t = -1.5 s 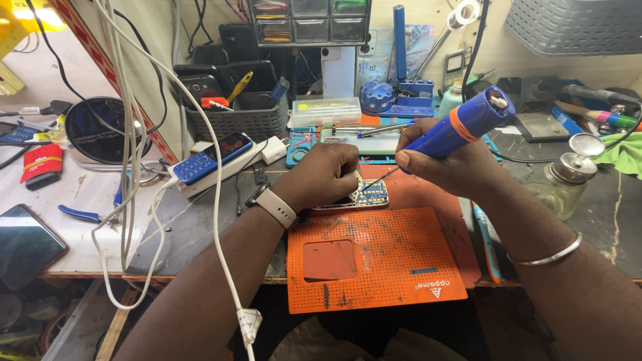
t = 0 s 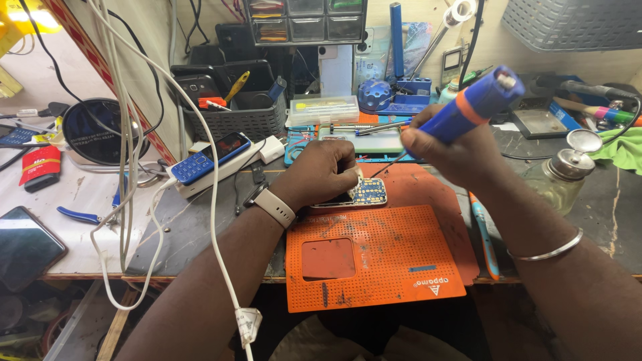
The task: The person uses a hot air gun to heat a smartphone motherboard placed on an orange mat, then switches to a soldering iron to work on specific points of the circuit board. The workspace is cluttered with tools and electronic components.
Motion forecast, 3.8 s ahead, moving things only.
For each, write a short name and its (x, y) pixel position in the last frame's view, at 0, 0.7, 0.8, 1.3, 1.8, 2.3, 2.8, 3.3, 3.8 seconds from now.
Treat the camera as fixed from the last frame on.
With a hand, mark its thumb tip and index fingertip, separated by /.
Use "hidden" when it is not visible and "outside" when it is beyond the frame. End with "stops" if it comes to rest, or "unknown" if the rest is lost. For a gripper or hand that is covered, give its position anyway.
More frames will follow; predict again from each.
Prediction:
blue soldering iron with orange band: (450, 122) (438, 112) (430, 119) (438, 105) (435, 113) stops
left hand: (356, 173)/(345, 176) (374, 205)/(363, 191) (372, 207)/(363, 192) (372, 199)/(358, 188) (367, 185)/(362, 178) (368, 180)/(364, 178) stops
right hand: (404, 138)/(411, 135) (410, 120)/(429, 146) (406, 133)/(429, 154) (409, 113)/(415, 129) (402, 127)/(414, 143) stops

